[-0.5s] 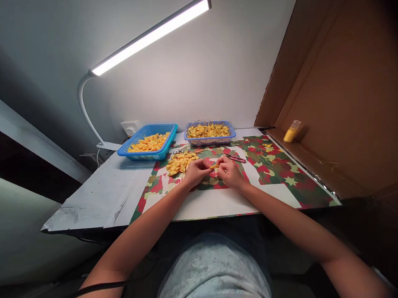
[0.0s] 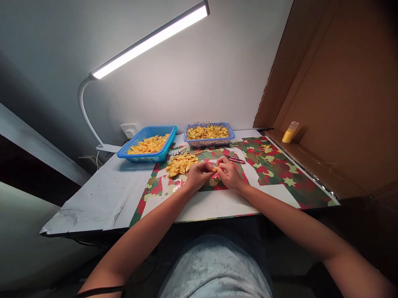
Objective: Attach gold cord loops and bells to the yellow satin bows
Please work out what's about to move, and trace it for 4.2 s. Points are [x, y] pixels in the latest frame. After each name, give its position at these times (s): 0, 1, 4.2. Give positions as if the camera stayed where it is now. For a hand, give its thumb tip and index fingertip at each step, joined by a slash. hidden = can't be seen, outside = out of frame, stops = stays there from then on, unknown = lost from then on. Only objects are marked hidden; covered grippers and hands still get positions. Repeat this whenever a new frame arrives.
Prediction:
yellow satin bow with silver bell: [215, 170] [217, 168] [202, 189]
left hand: [216, 173]/[211, 173] [214, 169]/[213, 171] [197, 196]/[206, 195]
right hand: [217, 168]/[222, 175] [215, 167]/[218, 165] unknown

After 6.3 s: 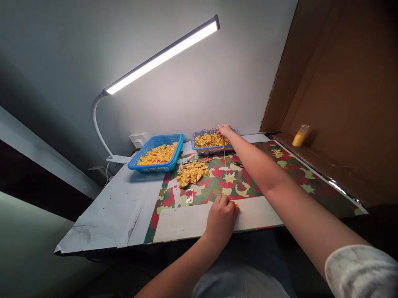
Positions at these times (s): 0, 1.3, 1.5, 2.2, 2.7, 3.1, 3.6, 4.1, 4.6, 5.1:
gold cord: hidden hidden hidden hidden [224, 223] [226, 231] [221, 228] [223, 231] [231, 227] [224, 232]
gold cord: [223, 147] hidden hidden [222, 159] stops
left hand: [233, 206]/[234, 213] [218, 192]/[218, 195] [216, 187]/[216, 189] [225, 200]/[216, 209] [216, 226]/[212, 238] [220, 232]/[225, 233] [214, 224]/[217, 221] [218, 230]/[217, 227] [214, 233]/[215, 229] [219, 223]/[215, 227]
right hand: [215, 126]/[217, 127] [197, 163]/[198, 158] [197, 155]/[197, 155] [232, 190]/[225, 191] [238, 217]/[230, 218] [234, 231]/[229, 233] [227, 233]/[226, 234] [228, 235]/[232, 235] [249, 223]/[247, 227] [229, 230]/[234, 229]

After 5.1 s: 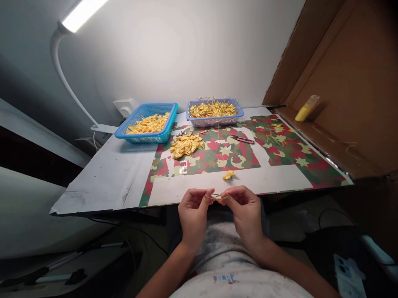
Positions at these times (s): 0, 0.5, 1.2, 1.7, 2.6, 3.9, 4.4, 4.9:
gold cord: [216, 198] [214, 206] [215, 210] [217, 212] [220, 214] [225, 216] [226, 174] [228, 177]
left hand: [212, 190]/[208, 194] [211, 196]/[206, 199] [215, 198]/[205, 201] [218, 199]/[206, 203] [218, 201]/[219, 204] [222, 206]/[224, 203] [230, 176]/[226, 177] [230, 178]/[229, 180]
right hand: [221, 195]/[226, 195] [220, 196]/[225, 198] [220, 197]/[224, 199] [221, 200]/[218, 204] [223, 200]/[220, 204] [227, 200]/[227, 209] [236, 168]/[234, 171] [232, 172]/[234, 178]

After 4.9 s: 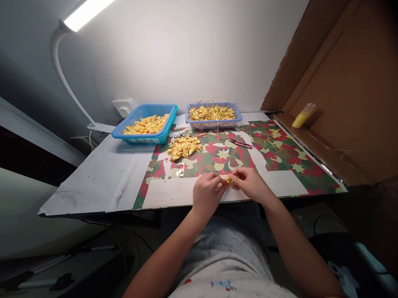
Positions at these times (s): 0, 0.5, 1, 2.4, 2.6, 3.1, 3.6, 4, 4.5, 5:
yellow satin bow with silver bell: [228, 180] [222, 178] [222, 179] [216, 150] [217, 150] [217, 151] [213, 149] [209, 148] [211, 150] [202, 136]
gold cord: [225, 181] [222, 174] [222, 176] [231, 142] [238, 130] [268, 117] [280, 124] [276, 122] [275, 123] [277, 167]
left hand: [226, 182]/[226, 184] [228, 181]/[216, 188] [224, 179]/[216, 190] [215, 149]/[211, 157] [215, 148]/[214, 155] [213, 151]/[212, 157] [207, 152]/[209, 155] [207, 152]/[205, 157] [210, 153]/[203, 156] [201, 139]/[198, 142]
right hand: [228, 177]/[230, 182] [229, 177]/[227, 183] [227, 179]/[226, 186] [254, 124]/[248, 134] [277, 97]/[273, 107] [365, 28]/[352, 55] outside/[376, 75] outside/[365, 79] unknown

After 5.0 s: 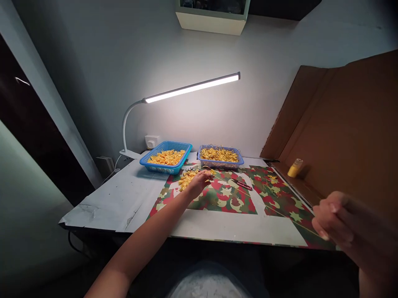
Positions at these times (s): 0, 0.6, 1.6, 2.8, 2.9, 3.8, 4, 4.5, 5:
yellow satin bow with silver bell: [212, 173] [213, 170] [213, 173] [219, 181] [219, 181] [218, 180] [218, 181] [221, 182] [224, 183]
gold cord: [274, 209] [238, 193] [218, 179] hidden hidden [222, 182] hidden hidden hidden
left hand: [211, 175]/[208, 177] [210, 172]/[210, 174] [214, 174]/[208, 177] [218, 181]/[214, 187] [218, 181]/[214, 187] [215, 181]/[212, 185] [214, 181]/[211, 184] [221, 183]/[215, 189] [224, 184]/[218, 191]

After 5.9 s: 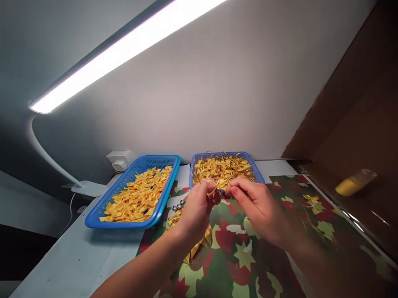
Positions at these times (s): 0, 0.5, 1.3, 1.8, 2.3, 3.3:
yellow satin bow with silver bell: [221, 186] [218, 194] [218, 195] [218, 197] [218, 197] [220, 193]
gold cord: [211, 191] [209, 191] [210, 184] [205, 186] [204, 190] hidden
left hand: [213, 185]/[208, 192] [214, 192]/[210, 201] [216, 193]/[211, 202] [216, 195]/[210, 207] [217, 197]/[212, 210] [219, 197]/[219, 206]
right hand: [231, 187]/[232, 201] [228, 197]/[228, 209] [227, 198]/[227, 208] [224, 198]/[225, 210] [223, 197]/[222, 210] [226, 193]/[222, 190]

